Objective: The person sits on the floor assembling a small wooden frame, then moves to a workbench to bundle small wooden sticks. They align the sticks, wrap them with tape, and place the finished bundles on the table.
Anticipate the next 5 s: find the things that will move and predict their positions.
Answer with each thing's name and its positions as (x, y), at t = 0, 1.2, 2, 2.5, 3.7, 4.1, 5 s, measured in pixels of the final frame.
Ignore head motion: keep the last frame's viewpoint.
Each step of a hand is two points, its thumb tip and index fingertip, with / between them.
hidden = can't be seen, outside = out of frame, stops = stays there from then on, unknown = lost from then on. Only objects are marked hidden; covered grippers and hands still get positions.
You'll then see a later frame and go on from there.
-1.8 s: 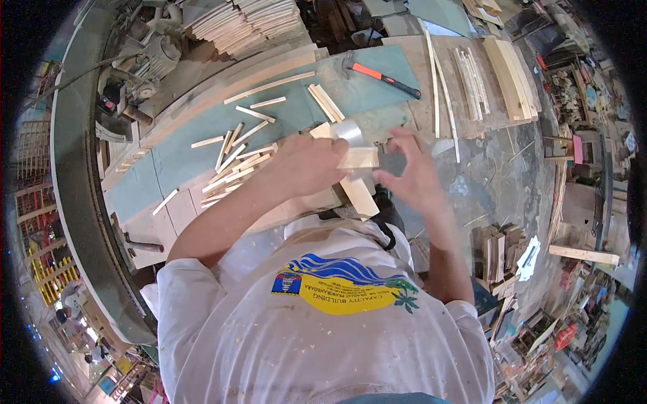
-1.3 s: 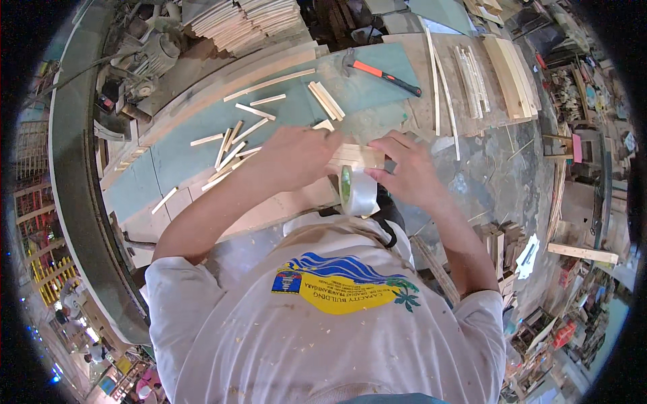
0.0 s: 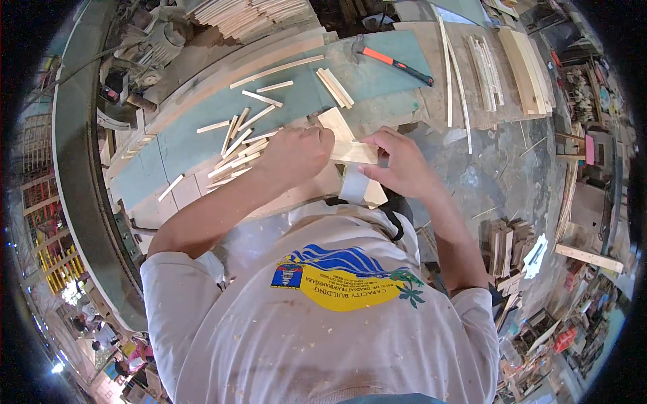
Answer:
bundle of wooden sticks: (340, 151) (365, 182) (361, 130) (356, 140) (347, 141) (341, 159) (356, 166)
roll of clear tape: (354, 185) (408, 182) (393, 158) (389, 160) (373, 162) (377, 168) (363, 154)
left hand: (318, 149)/(314, 144) (368, 207)/(361, 206) (357, 153)/(343, 129) (355, 165)/(348, 163) (349, 162)/(340, 163) (347, 174)/(346, 176) (358, 186)/(358, 189)
right hand: (363, 172)/(366, 139) (390, 183)/(373, 144) (370, 127)/(375, 117) (364, 147)/(364, 120) (357, 151)/(353, 119) (353, 158)/(349, 141) (370, 169)/(351, 141)

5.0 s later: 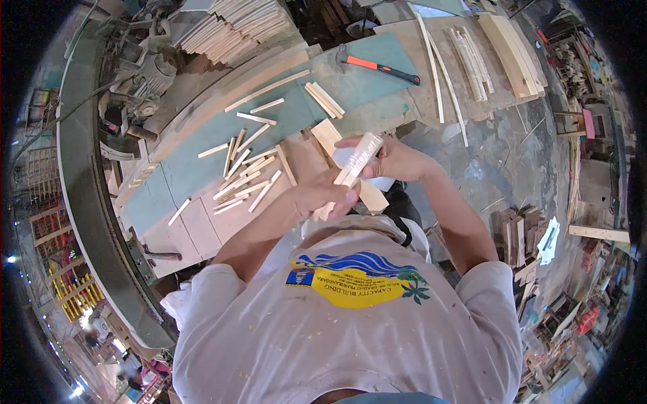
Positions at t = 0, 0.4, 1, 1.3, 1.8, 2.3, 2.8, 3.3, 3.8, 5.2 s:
bundle of wooden sticks: (349, 174) (346, 145) (344, 163) (344, 146) (334, 138) (349, 173) (334, 146) (348, 175) (321, 147) (327, 166)
roll of clear tape: (354, 162) (372, 172) (371, 181) (366, 174) (357, 159) (372, 184) (362, 172) (354, 177) (349, 170) (328, 165)
left hand: (352, 193)/(355, 196) (348, 165)/(328, 154) (347, 185)/(345, 185) (337, 169)/(323, 157) (332, 155)/(322, 143) (342, 188)/(349, 198) (339, 174)/(330, 168) (345, 200)/(349, 207) (327, 179)/(319, 174) (324, 197)/(329, 201)
right hand: (361, 175)/(343, 151) (345, 157)/(348, 147) (347, 169)/(343, 154) (341, 155)/(341, 145) (335, 150)/(340, 127) (355, 182)/(340, 156) (339, 168)/(343, 141) (354, 184)/(338, 161) (325, 168)/(330, 140) (327, 183)/(319, 161)

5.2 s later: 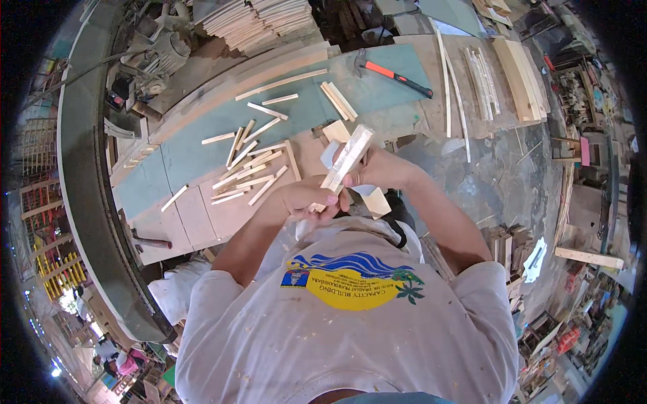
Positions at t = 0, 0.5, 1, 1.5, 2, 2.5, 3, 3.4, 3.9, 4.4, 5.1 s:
bundle of wooden sticks: (343, 167) (340, 154) (352, 157) (345, 147) (359, 150) (350, 147) (349, 151) (329, 158) (338, 152) (343, 159) (341, 148)
roll of clear tape: (344, 166) (361, 183) (371, 186) (370, 184) (377, 177) (372, 184) (368, 182) (360, 185) (369, 183) (369, 182) (367, 177)
left hand: (337, 197)/(339, 201) (339, 188)/(331, 188) (346, 188)/(337, 181) (342, 179)/(335, 187) (353, 181)/(349, 178) (349, 189)/(347, 187) (343, 155)/(331, 144) (355, 127)/(347, 121) (362, 120)/(347, 112) (362, 124)/(363, 118) (347, 100)/(353, 110)
right hand: (343, 183)/(333, 161) (336, 178)/(337, 145) (346, 175)/(346, 154) (339, 171)/(343, 147) (352, 169)/(350, 147) (345, 176)/(339, 147) (340, 173)/(339, 151) (332, 177)/(337, 159) (335, 171)/(341, 156) (345, 177)/(347, 161) (335, 170)/(343, 148)

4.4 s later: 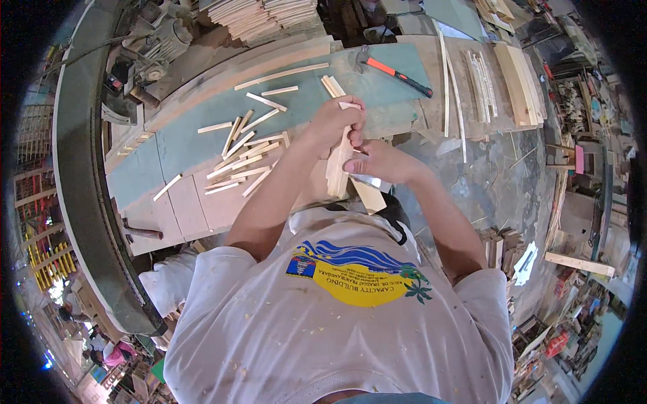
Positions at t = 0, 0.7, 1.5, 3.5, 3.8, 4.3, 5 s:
bundle of wooden sticks: (342, 151) (339, 140) (362, 162) (358, 153) (362, 145) (357, 151) (343, 149)
roll of clear tape: (367, 176) (365, 170) hidden (359, 189) (365, 177) (366, 189) (367, 185)
left hand: (363, 117)/(364, 111) (349, 93)/(354, 103) (362, 175)/(355, 152) (342, 168)/(336, 166) (344, 158)/(344, 161) (335, 157)/(337, 162) (368, 122)/(367, 116)
right hand: (344, 169)/(345, 154) (333, 162)/(341, 141) (348, 187)/(349, 152) (356, 146)/(360, 137) (356, 155)/(369, 133) (349, 172)/(345, 153) (343, 181)/(350, 154)

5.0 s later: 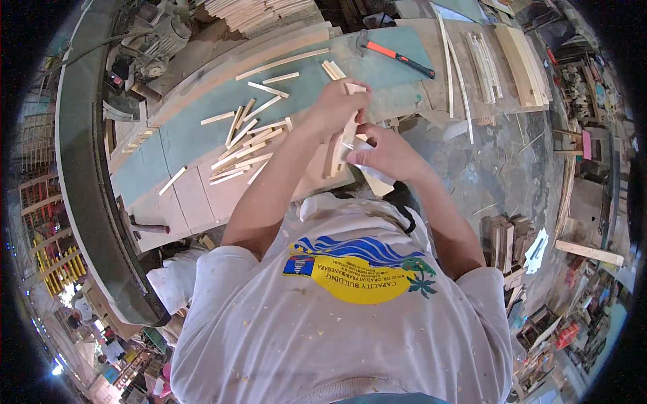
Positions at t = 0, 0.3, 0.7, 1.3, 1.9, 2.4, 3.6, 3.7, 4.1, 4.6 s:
bundle of wooden sticks: (346, 129) (355, 128) (343, 114) (342, 135) (333, 135) (346, 136) (338, 120) (328, 129) (337, 134) (334, 134)
roll of clear tape: (372, 165) (378, 161) (368, 157) (369, 159) (354, 163) (363, 168) (354, 165) (356, 167) (364, 169) (357, 163)
left hand: (370, 100)/(368, 95) (372, 94)/(378, 89) (364, 88)/(339, 77) (361, 85)/(363, 85) (353, 89)/(337, 92) (374, 96)/(372, 96) (362, 105)/(336, 89) (357, 106)/(337, 92) (356, 110)/(355, 105) (344, 88)/(340, 93)
right hand: (348, 160)/(354, 135) (353, 154)/(350, 141) (337, 147)/(345, 128) (346, 158)/(341, 141) (328, 158)/(341, 145) (336, 162)/(338, 146) (325, 155)/(333, 146) (323, 159)/(337, 153) (330, 167)/(350, 154) (332, 161)/(346, 145)

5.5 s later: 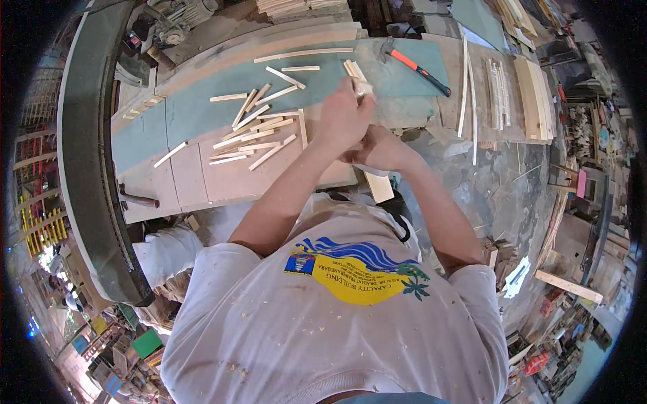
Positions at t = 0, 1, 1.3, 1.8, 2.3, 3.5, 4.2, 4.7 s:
bundle of wooden sticks: (354, 116) (348, 142) (338, 146) (350, 129) (343, 163) (327, 172) (327, 184) (328, 182)
roll of clear tape: (370, 166) (355, 169) (336, 174) (326, 149) (319, 189) (300, 199) (295, 202) (294, 205)
left hand: (377, 100)/(353, 85) (387, 123)/(395, 118) (360, 135)/(370, 123) (335, 139)/(328, 114) (334, 173)/(334, 160) (314, 176)/(317, 172) (311, 181)/(316, 173) (307, 183)/(311, 176)
right hand: (344, 158)/(348, 138) (381, 134)/(365, 111) (374, 138)/(360, 118) (370, 146)/(379, 125) (341, 174)/(353, 166) (324, 169)/(325, 165) (316, 170)/(317, 173) (318, 176)/(314, 176)

